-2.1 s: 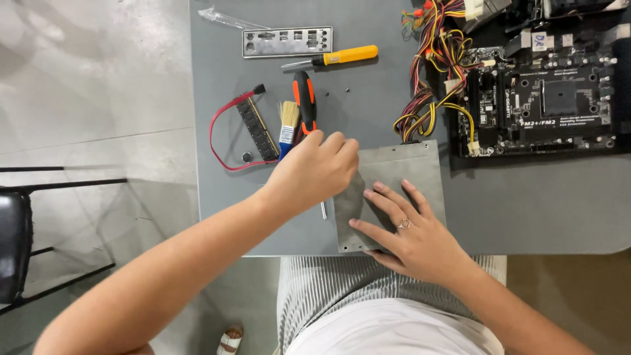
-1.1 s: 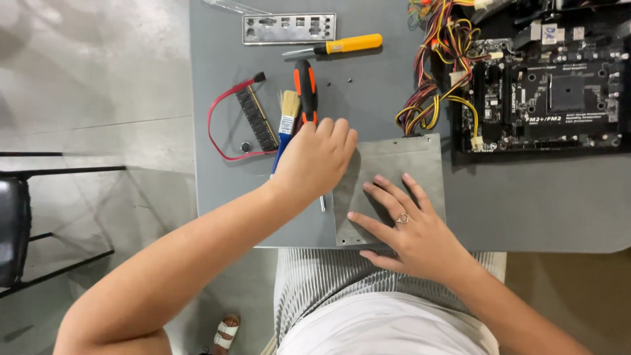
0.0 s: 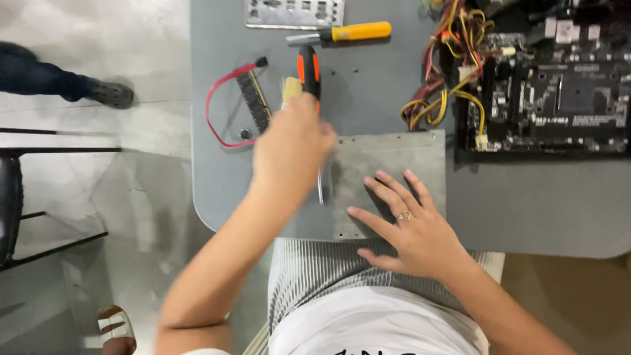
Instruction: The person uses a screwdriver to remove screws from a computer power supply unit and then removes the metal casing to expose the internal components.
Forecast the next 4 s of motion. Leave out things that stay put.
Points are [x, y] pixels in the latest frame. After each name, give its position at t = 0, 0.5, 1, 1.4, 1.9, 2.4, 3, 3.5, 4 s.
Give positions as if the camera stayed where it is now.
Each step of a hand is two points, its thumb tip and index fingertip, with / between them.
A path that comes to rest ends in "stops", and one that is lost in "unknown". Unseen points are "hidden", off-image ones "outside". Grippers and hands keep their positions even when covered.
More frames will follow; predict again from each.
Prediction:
orange and black screwdriver: [313, 97] [340, 92] [457, 121] [408, 131] [413, 133] [355, 143] [305, 126] [350, 104] [360, 105]
left hand: [316, 127]/[309, 122] [335, 122]/[331, 107] [333, 148]/[332, 135] [329, 148]/[333, 140] [331, 145]/[331, 136] [331, 145]/[331, 136] [338, 148]/[333, 136] stops
right hand: [359, 247]/[351, 210] [421, 102]/[436, 52] [569, 95]/[555, 119] [511, 118]/[493, 123] [530, 112]/[506, 133] [462, 177]/[457, 100] [372, 146]/[390, 46] [523, 65]/[427, 22] [548, 54]/[457, 8]

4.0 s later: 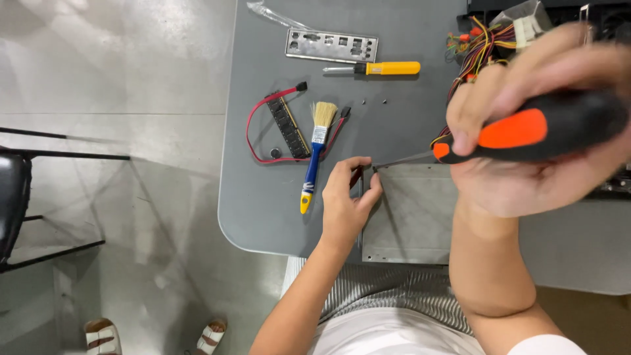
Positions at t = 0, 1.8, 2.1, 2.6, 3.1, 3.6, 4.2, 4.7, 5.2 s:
orange and black screwdriver: [444, 150] hidden [487, 208] [459, 156] [466, 160] [466, 160] [466, 160] [466, 160] [486, 219]
left hand: [373, 176]/[368, 162] [334, 190]/[341, 176] [366, 180]/[370, 178] [362, 163]/[368, 173] [379, 164]/[380, 166] [379, 162]/[376, 163] [381, 174]/[372, 159] [387, 170]/[381, 154] [375, 173]/[381, 164]
right hand: outside/[553, 86] outside [499, 238]/[492, 219] [472, 196]/[465, 171] [381, 199]/[397, 169] [381, 227]/[427, 158] [375, 232]/[424, 162] [504, 191]/[505, 186] [495, 254]/[493, 252]

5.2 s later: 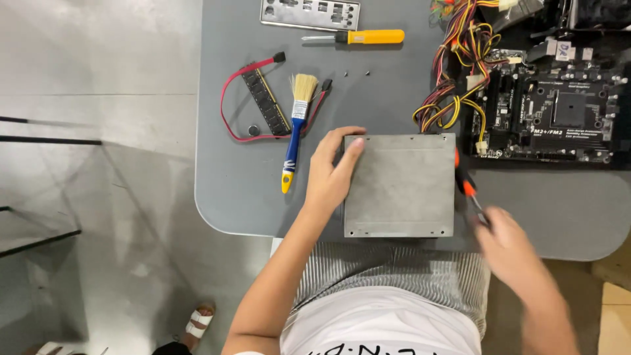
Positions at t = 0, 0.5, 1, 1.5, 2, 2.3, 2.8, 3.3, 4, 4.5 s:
orange and black screwdriver: [468, 187] [460, 186] [469, 75] [450, 87] [471, 78] [435, 74] [441, 79] [437, 82] [450, 72] [450, 77]
left hand: [356, 140]/[362, 132] [346, 146]/[363, 134] [341, 143]/[360, 134] [339, 142]/[358, 123] [375, 135]/[377, 124] [374, 147]/[370, 113] [372, 149]/[372, 138] [371, 154]/[372, 140] [374, 154]/[373, 145] [374, 156]/[373, 135]
right hand: [477, 222]/[475, 220] [579, 166]/[543, 193] [414, 66]/[418, 110] [388, 96]/[409, 127] [580, 28]/[552, 7] [547, 4]/outside outside unknown

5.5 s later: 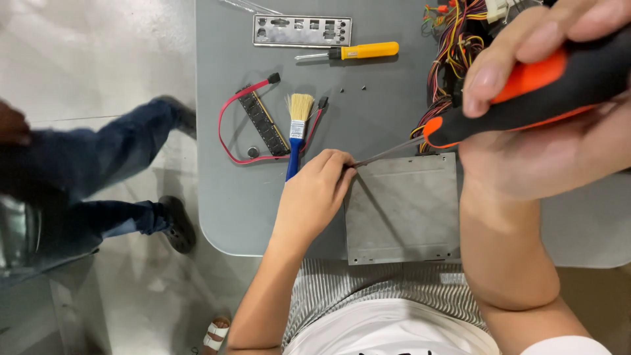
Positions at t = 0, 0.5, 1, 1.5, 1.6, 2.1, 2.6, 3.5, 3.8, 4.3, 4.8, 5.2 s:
orange and black screwdriver: [437, 132] [487, 150] [518, 161] [223, 121] [206, 94] [286, 66] [290, 62] stops
grey metal power supply cover: [402, 209] [402, 209] [402, 209] [402, 209] [402, 209] [402, 209] [402, 209] [418, 217] [420, 221] [446, 229] [464, 241] [425, 237]
left hand: [350, 170]/[350, 166] [325, 134]/[318, 132] [371, 161]/[375, 127] [219, 174]/[227, 191] [203, 149]/[213, 162] [242, 82]/[252, 79] [254, 103]/[242, 71] [368, 231]/[336, 176] [368, 235]/[340, 180] [383, 241]/[353, 181] [357, 307]/[340, 227] [325, 304]/[318, 181]

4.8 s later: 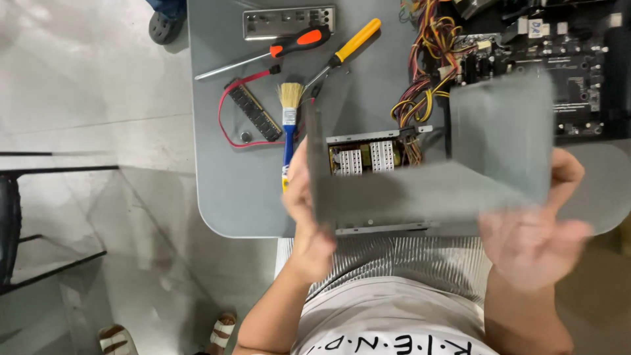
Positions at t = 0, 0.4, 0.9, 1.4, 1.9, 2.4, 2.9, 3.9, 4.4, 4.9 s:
grey metal power supply cover: [424, 182] [394, 183] [395, 169] [392, 172] [379, 164] [365, 164] [371, 163] [375, 173] [380, 186] [268, 228]
left hand: [326, 237]/[310, 170] [297, 233]/[294, 138] [326, 226]/[297, 132] [324, 226]/[298, 138] [327, 217]/[289, 130] [301, 209]/[276, 133] [304, 200]/[282, 133] [308, 209]/[282, 145] [279, 234]/[292, 169] [188, 233]/[199, 204]
right hand: [581, 225]/[552, 166] [514, 230]/[489, 142] [528, 231]/[512, 146] [518, 223]/[498, 137] [483, 209]/[471, 131] [449, 216]/[449, 136] [458, 209]/[453, 132] [471, 221]/[459, 153] [477, 212]/[446, 188] [301, 258]/[307, 216]

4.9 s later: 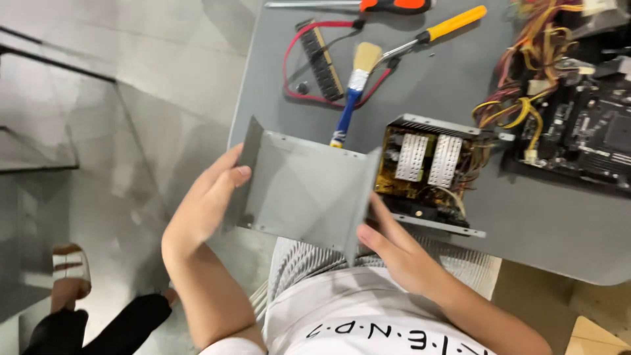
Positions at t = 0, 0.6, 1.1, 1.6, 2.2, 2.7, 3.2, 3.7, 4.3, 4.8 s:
yellow screwdriver: [432, 34] [432, 34] [432, 34] [432, 34] [432, 34] [432, 33] outside outside stops
blue-handled paintbrush: [351, 101] [351, 101] [351, 101] [370, 102] [367, 18] outside outside outside hidden hidden
grey metal power supply cover: [304, 191] [300, 157] [306, 149] stops
left hand: [249, 169]/[259, 142] [242, 143]/[244, 125] [349, 97]/[330, 90] [386, 88]/[363, 100] [378, 3]/[350, 31] outside [372, 28]/[369, 23] [381, 46]/[386, 38] [364, 25]/[365, 24] [331, 134]/[328, 127]
right hand: [357, 231]/[362, 190] [320, 207]/[342, 170] [472, 217]/[464, 206] [497, 220]/[489, 213] [502, 213]/[489, 210] [455, 47]/[441, 23] outside [429, 61]/[424, 52] [408, 60]/[412, 61] [335, 125]/[338, 132]

